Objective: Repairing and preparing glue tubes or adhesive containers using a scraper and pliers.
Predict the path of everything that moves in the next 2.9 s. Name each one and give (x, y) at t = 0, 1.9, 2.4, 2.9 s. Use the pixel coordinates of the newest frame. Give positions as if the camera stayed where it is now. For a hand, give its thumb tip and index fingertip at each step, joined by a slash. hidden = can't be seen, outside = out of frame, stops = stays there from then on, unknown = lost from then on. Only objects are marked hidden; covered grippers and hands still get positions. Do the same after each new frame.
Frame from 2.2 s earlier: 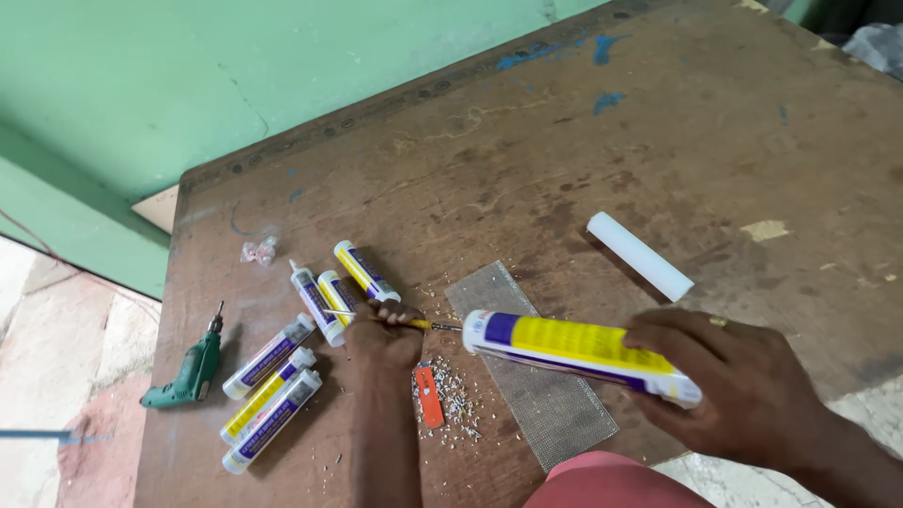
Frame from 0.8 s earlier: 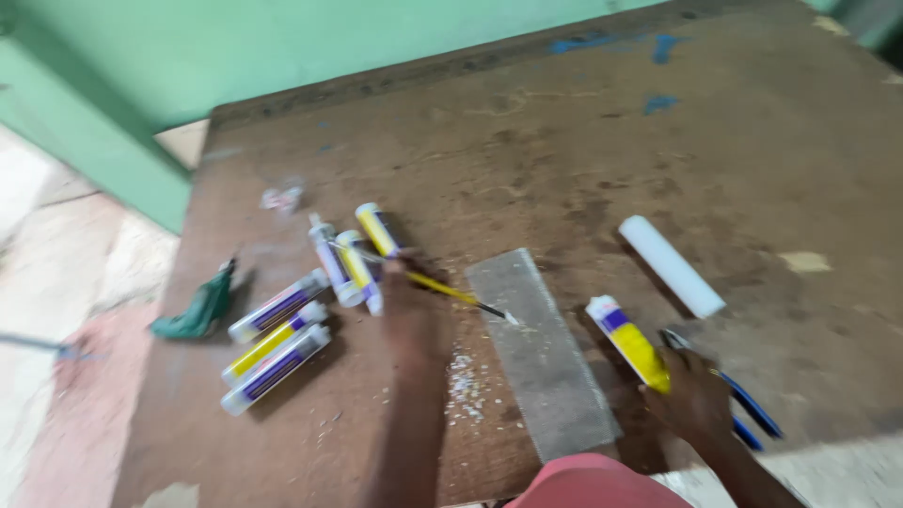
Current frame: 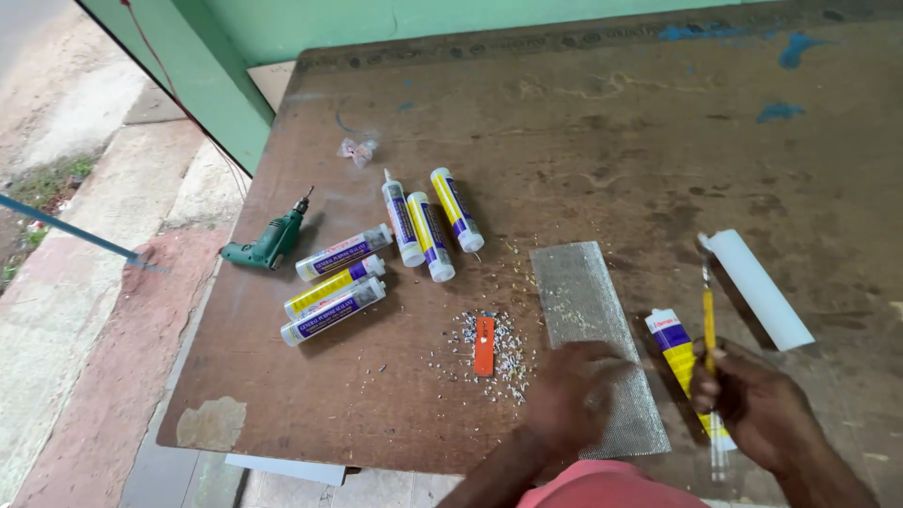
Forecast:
thin metal tool with yellow handle: (710, 346) (659, 384) (661, 379) (654, 370)
right hand: (717, 352)/(697, 356) (670, 404)/(654, 399) (666, 407)/(663, 386) (661, 398)/(655, 373)

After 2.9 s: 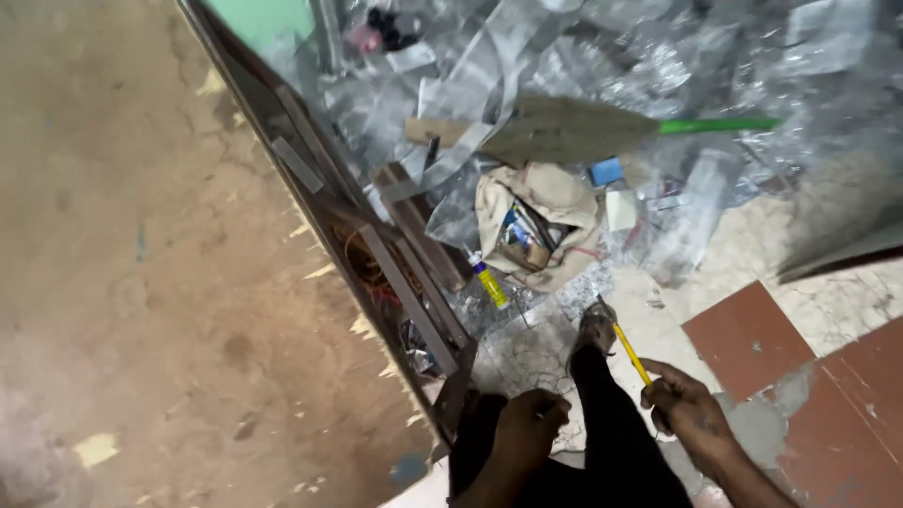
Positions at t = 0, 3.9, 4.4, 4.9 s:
thin metal tool with yellow handle: (638, 365) (763, 495) (719, 363) (729, 421)
plain white plastic tube: (738, 282) (738, 282) (738, 282) (741, 360)
right hand: (649, 395)/(639, 367) outside (754, 427)/(765, 398) (811, 457)/(800, 402)

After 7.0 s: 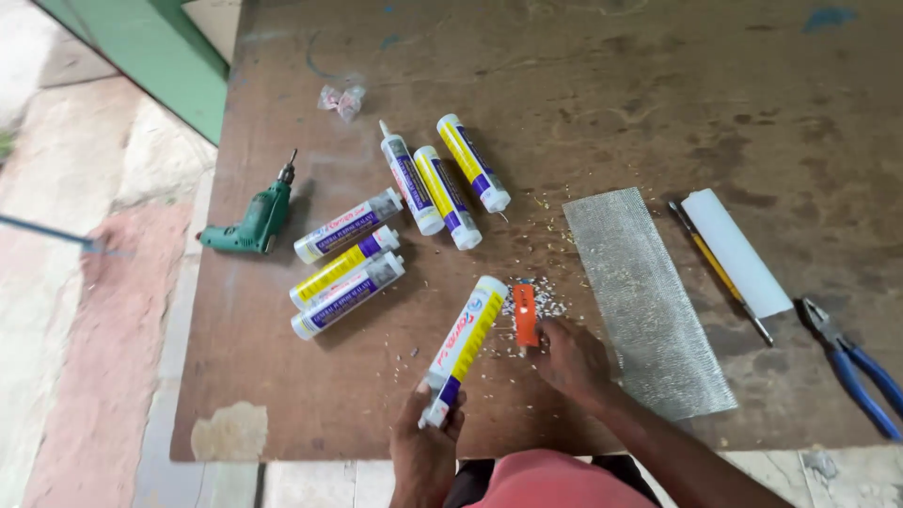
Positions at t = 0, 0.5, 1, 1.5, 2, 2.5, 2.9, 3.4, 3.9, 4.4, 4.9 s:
yellow, purple and white sealant tube: (463, 353) (361, 375) (230, 421) (177, 408) (241, 406) (232, 412) (237, 395) (304, 350) (334, 346) (335, 361) (300, 371)
flat orange scraper: (525, 315) (545, 320) (487, 376) (485, 379) (522, 332) (531, 317) (489, 374) (482, 364) (507, 332) (519, 313) (491, 360)
left hand: (419, 390)/(432, 374) (423, 403)/(436, 383) (463, 438)/(439, 364) (459, 431)/(445, 363) (460, 434)/(446, 374) (459, 437)/(448, 373) (456, 432)/(447, 370) (450, 423)/(443, 368) (449, 423)/(439, 372) (452, 429)/(439, 378) (453, 429)/(445, 377)
right hand: (530, 354)/(541, 342) (545, 343)/(552, 324) (472, 395)/(473, 384) (465, 399)/(468, 384) (500, 350)/(504, 347) (510, 333)/(512, 329) (474, 383)/(479, 375) (470, 369)/(473, 362) (488, 349)/(491, 345) (495, 332)/(496, 333) (468, 379)/(469, 370)

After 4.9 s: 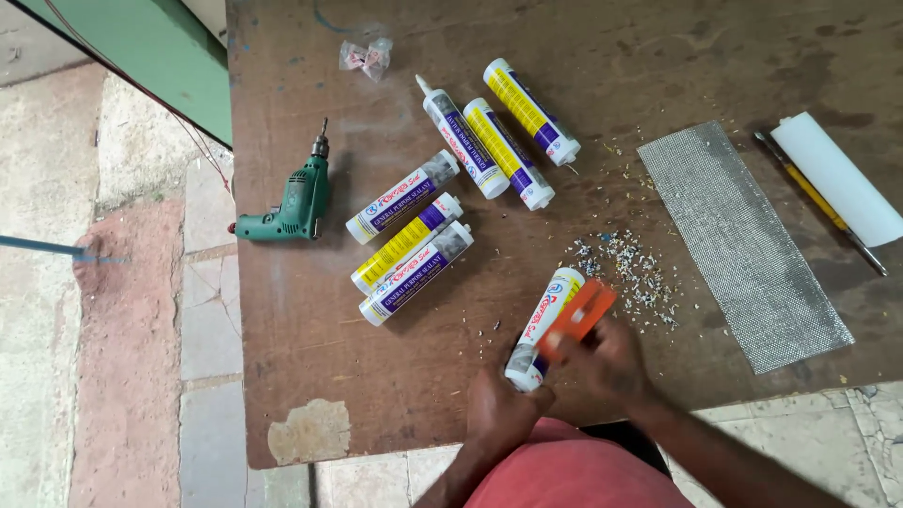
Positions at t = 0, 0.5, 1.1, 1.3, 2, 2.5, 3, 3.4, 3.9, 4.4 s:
yellow, purple and white sealant tube: (545, 329) (545, 329) (543, 329) (543, 331) (537, 335) (535, 337) (533, 339) (532, 342) (530, 334) (539, 333)
flat orange scraper: (577, 319) (572, 320) (571, 328) (585, 292) (581, 295) (608, 255) (606, 248) (603, 252) (579, 268) (563, 343)
left hand: (545, 392)/(526, 339) (545, 392)/(523, 341) (548, 394)/(524, 342) (547, 391)/(522, 344) (539, 394)/(516, 347) (529, 398)/(508, 352) (527, 400)/(508, 353) (524, 403)/(506, 352) (521, 398)/(505, 349) (539, 390)/(527, 352)
right hand: (555, 340)/(553, 330) (552, 337)/(551, 337) (553, 343)/(551, 336) (562, 311)/(563, 308) (561, 316)/(560, 313) (583, 271)/(585, 270) (583, 262)/(585, 263) (583, 263)/(585, 263) (569, 277)/(568, 274) (545, 360)/(542, 350)

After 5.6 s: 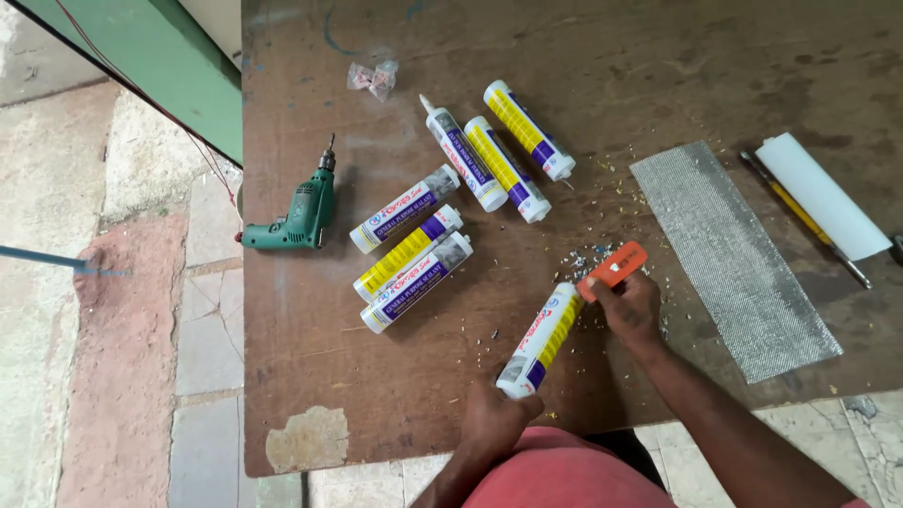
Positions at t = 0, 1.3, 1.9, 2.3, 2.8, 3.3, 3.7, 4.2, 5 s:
yellow, purple and white sealant tube: (540, 341) (541, 336) (542, 342) (541, 344) (548, 348) (470, 353) (514, 329) (540, 349) (551, 353)
flat orange scraper: (612, 271) (566, 331) (578, 318) (566, 346) (600, 304) (666, 305) (643, 312) (592, 312) (599, 297)
left hand: (535, 400)/(523, 370) (541, 394)/(529, 378) (508, 369)/(533, 377) (516, 361)/(543, 381) (519, 358)/(542, 378) (528, 354)/(506, 320) (505, 352)/(496, 318) (527, 391)/(515, 366) (553, 398)/(535, 373)
right hand: (588, 283)/(589, 284) (547, 349)/(547, 343) (561, 331)/(561, 324) (551, 365)/(548, 356) (580, 317)/(582, 313) (642, 316)/(646, 311) (621, 322)/(620, 320) (576, 326)/(573, 322) (580, 311)/(584, 307)

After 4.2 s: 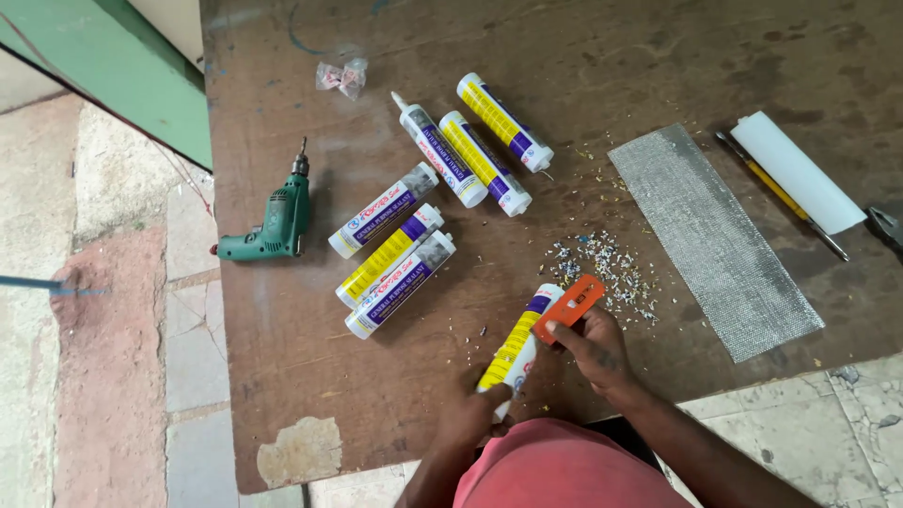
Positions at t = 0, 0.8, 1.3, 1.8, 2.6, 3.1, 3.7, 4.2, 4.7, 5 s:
flat orange scraper: (569, 309) (575, 294) (563, 314) (563, 315) (579, 301) (568, 317) (585, 290) (594, 274) (587, 284) (593, 284)
left hand: (508, 392)/(496, 368) (532, 398)/(515, 374) (529, 397)/(511, 371) (528, 398)/(513, 375) (530, 400)/(510, 372) (530, 398)/(507, 364) (530, 401)/(512, 371) (531, 401)/(507, 371) (528, 402)/(509, 371) (528, 407)/(512, 376)
right hand: (554, 325)/(551, 320) (557, 310)/(561, 305) (549, 328)/(551, 321) (547, 329)/(549, 320) (560, 316)/(561, 312) (554, 328)/(553, 321) (565, 305)/(567, 301) (571, 292)/(572, 289) (568, 301)/(571, 298) (575, 296)/(575, 296)

